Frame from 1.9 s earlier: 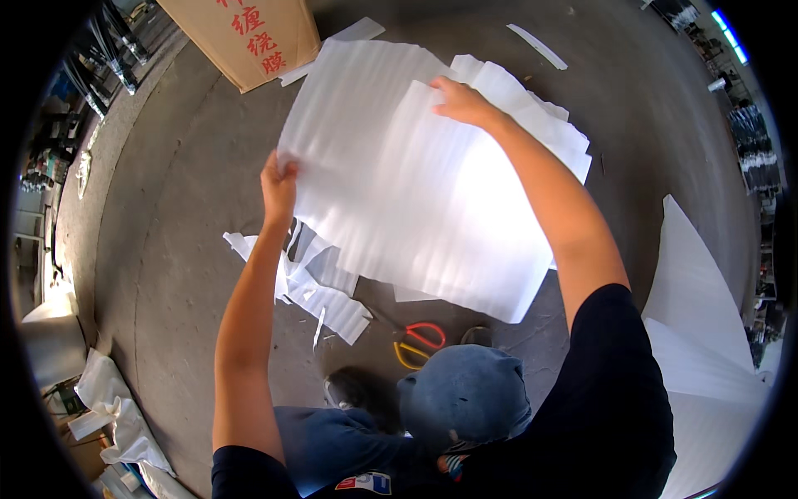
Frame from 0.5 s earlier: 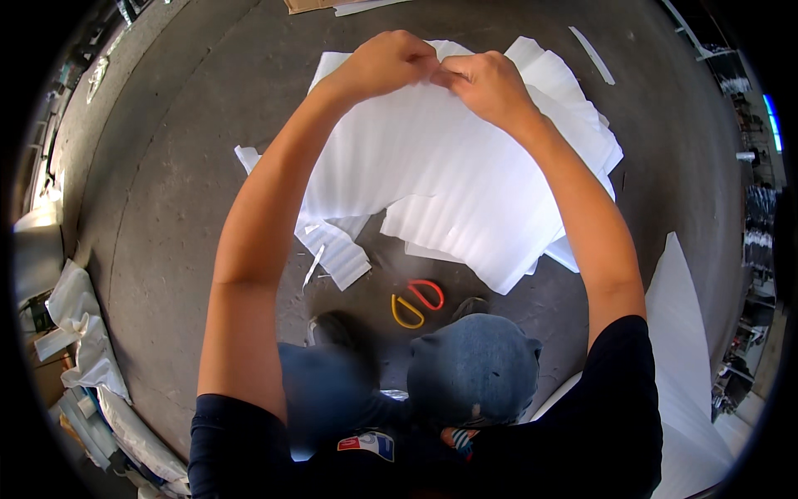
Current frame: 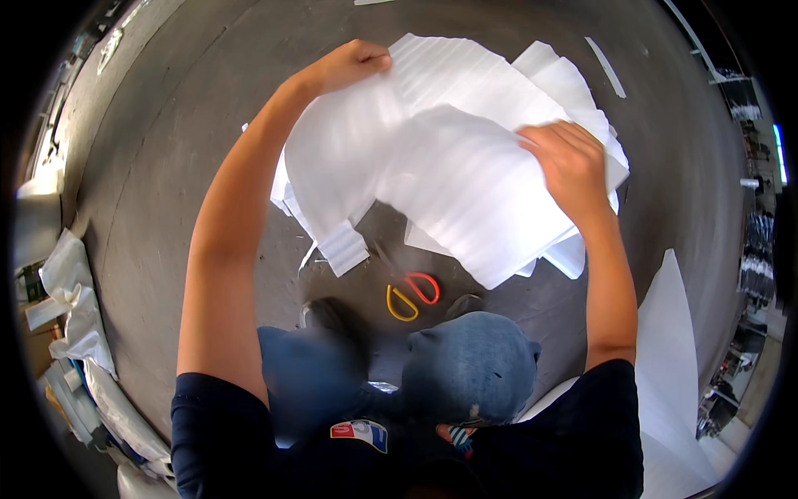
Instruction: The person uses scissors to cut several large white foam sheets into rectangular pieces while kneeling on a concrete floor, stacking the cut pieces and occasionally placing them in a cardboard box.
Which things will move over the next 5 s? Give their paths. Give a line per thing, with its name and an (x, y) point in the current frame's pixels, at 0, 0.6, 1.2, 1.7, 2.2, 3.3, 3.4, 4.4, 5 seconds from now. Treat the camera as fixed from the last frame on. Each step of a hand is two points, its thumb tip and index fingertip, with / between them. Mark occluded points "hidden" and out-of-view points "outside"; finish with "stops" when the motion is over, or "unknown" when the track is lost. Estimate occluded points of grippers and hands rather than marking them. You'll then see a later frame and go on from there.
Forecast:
white foam sheet, torn and stacked into a bundle: (418, 168) (481, 210) (417, 140) hidden hidden hidden hidden hidden hidden
left hand: (386, 63)/(375, 73) (260, 114)/(261, 116) (408, 3)/(407, 4) unknown
right hand: (534, 141)/(528, 138) (721, 223)/(718, 214) (424, 5)/outside unknown

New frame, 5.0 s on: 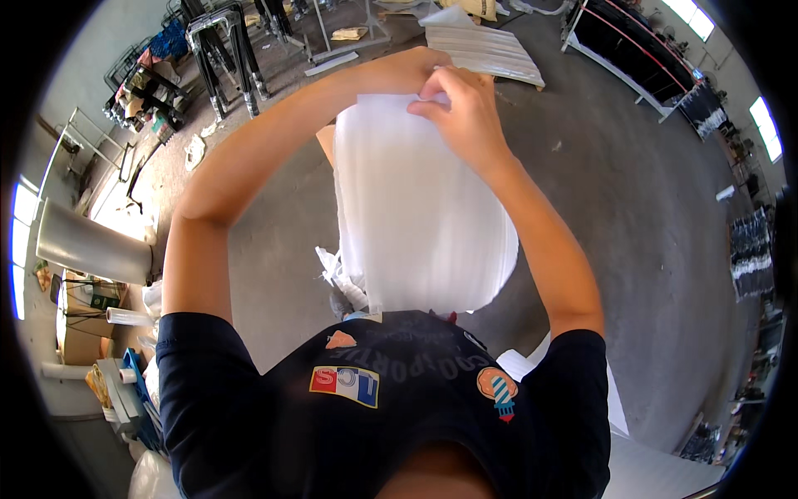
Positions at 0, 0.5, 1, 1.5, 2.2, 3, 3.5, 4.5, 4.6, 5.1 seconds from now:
white foam sheet, torn and stacked into a bundle: (421, 206) (405, 185) (407, 200) (403, 198) (359, 180) (394, 128) (461, 186) (451, 186) (456, 192) (482, 186)
left hand: (443, 93)/(439, 89) (423, 92)/(420, 94) (430, 99)/(429, 91) (441, 83)/(423, 93) (369, 38)/(363, 38) (446, 79)/(443, 62) (423, 108)/(409, 73) (425, 98)/(413, 63) (416, 106)/(402, 60) (470, 107)/(467, 94)
right hand: (411, 108)/(434, 89) (454, 104)/(461, 90) (443, 98)/(449, 96) (442, 107)/(461, 102) (490, 207)/(482, 210) (481, 141)/(483, 124) (500, 122)/(502, 116) (491, 110)/(489, 100) (482, 109)/(484, 98) (479, 102)/(485, 90)

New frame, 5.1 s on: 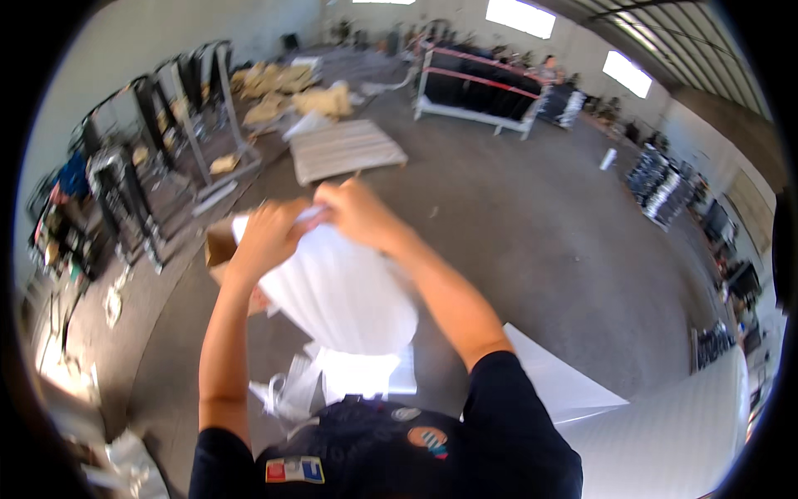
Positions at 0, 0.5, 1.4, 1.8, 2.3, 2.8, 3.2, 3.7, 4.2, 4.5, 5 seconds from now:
white foam sheet, torn and stacked into a bundle: (343, 284) (332, 318) (201, 282) (226, 307) (314, 302) (333, 302) (329, 308) (336, 301) (321, 326) (282, 326) (182, 285)
left hand: (312, 225)/(308, 214) (306, 217)/(303, 222) (160, 192)/(155, 192) (213, 198)/(208, 189) (285, 234)/(272, 213) (318, 254)/(321, 255) (303, 256)/(305, 252) (309, 264)/(312, 234) (316, 251)/(318, 254) (265, 221)/(268, 218) (132, 186)/(130, 184)
right hand: (319, 217)/(321, 205) (316, 229)/(322, 226) (496, 310)/(488, 314) (413, 263)/(408, 257) (350, 240)/(347, 235) (329, 248)/(328, 240) (343, 254)/(345, 240) (336, 251)/(335, 239) (324, 256)/(332, 254) (347, 305)/(339, 304) (459, 345)/(462, 354)

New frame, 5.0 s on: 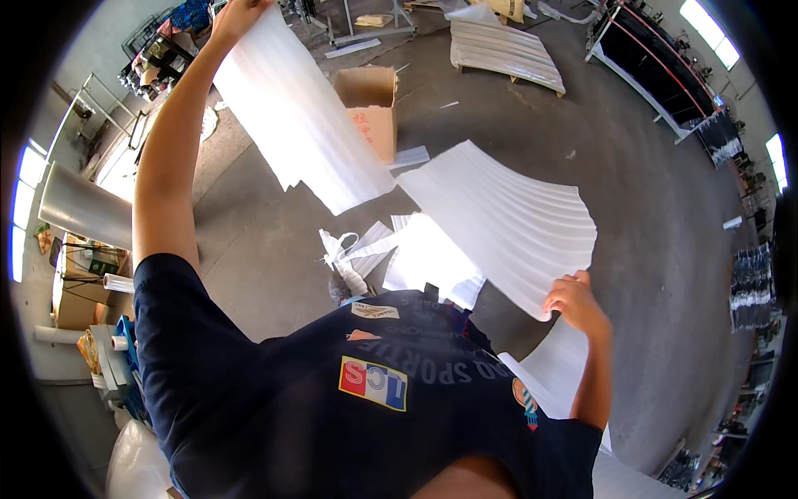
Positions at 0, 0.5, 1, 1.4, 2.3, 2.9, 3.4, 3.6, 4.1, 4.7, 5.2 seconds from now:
white foam sheet, torn and stacked into a bundle: (299, 112) (367, 129) (443, 166) (453, 193) (468, 208) (430, 224) (338, 144) (290, 112) (375, 126) (440, 187) (470, 204)
left hand: (263, 4)/(261, 3) (432, 71)/(433, 63) (441, 102)/(442, 94) (460, 120)/(469, 118) (459, 160)/(466, 118) (468, 143)/(457, 148) (315, 24)/(311, 24) (228, 9)/(224, 8) (446, 71)/(441, 64) (440, 127)/(436, 110) (454, 134)/(455, 128)
right hand: (554, 305)/(553, 316) (526, 173)/(525, 170) (494, 144)/(493, 139) (468, 127)/(471, 115) (473, 155)/(485, 146) (475, 159)/(487, 159) (505, 282)/(492, 285) (537, 328)/(528, 334) (478, 162)/(470, 159) (506, 130)/(497, 129) (463, 125)/(464, 112)

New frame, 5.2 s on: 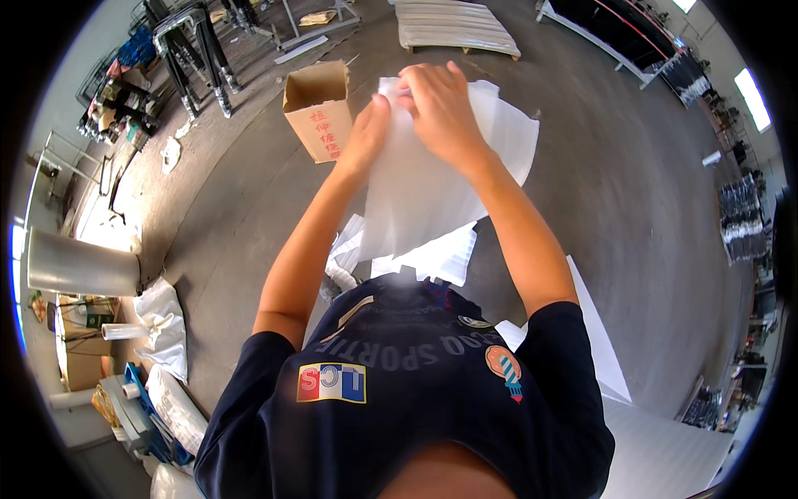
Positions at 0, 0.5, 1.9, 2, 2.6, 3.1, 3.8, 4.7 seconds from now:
white foam sheet, torn and stacked into a bundle: (430, 175) (409, 152) (361, 164) (362, 175) (341, 187) (262, 101) (347, 144) (374, 130)
left hand: (400, 108)/(402, 103) (351, 83)/(359, 82) (379, 112)/(373, 102) (394, 112)/(386, 107) (370, 75)/(364, 78) outside (373, 58)/(370, 57) (358, 60)/(371, 46)
right hand: (408, 98)/(406, 84) (441, 91)/(463, 65) (395, 122)/(401, 104) (398, 127)/(399, 112) (417, 158)/(417, 158) (459, 293)/(460, 289) (354, 88)/(355, 85) (409, 64)/(394, 66)

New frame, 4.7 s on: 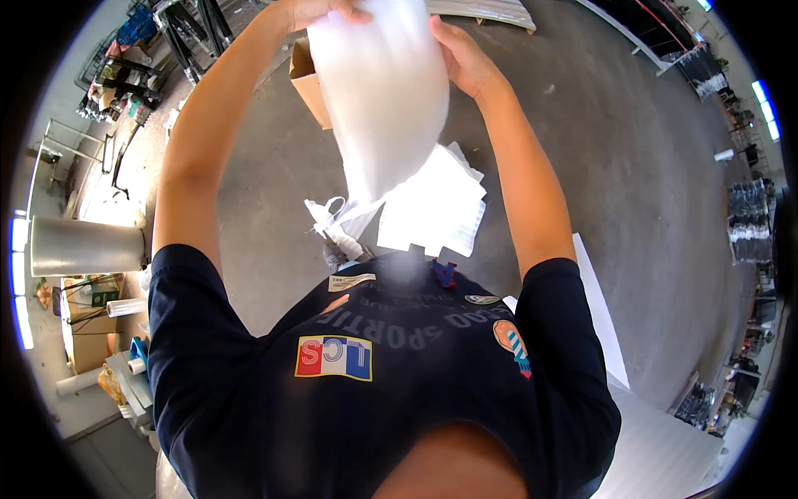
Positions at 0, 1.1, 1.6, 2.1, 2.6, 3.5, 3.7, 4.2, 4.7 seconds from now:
white foam sheet, torn and stacked into a bundle: (384, 94) (380, 239) (369, 179) (350, 74) hidden hidden hidden (318, 66) (318, 66)
narrow rectangular white foam piece: (358, 204) (358, 204) (358, 204) (358, 204) (358, 204) (351, 208) (346, 171) (383, 82) (349, 45)
left hand: (368, 22)/(382, 8) (371, 232)/(365, 225) (324, 192)/(327, 191) (309, 157)/(314, 151) (298, 178)/(302, 178) (336, 238)/(339, 239) (342, 233)/(345, 232) (352, 175)/(357, 174) (335, 138)/(341, 138)
right hand: (423, 27)/(407, 29) (390, 235)/(397, 225) (379, 180)/(384, 170) (346, 63)/(348, 56) (333, 57)/(329, 61) (370, 193)/(373, 189) (374, 164)/(374, 158) (420, 99)/(416, 92) (378, 54)/(375, 47)

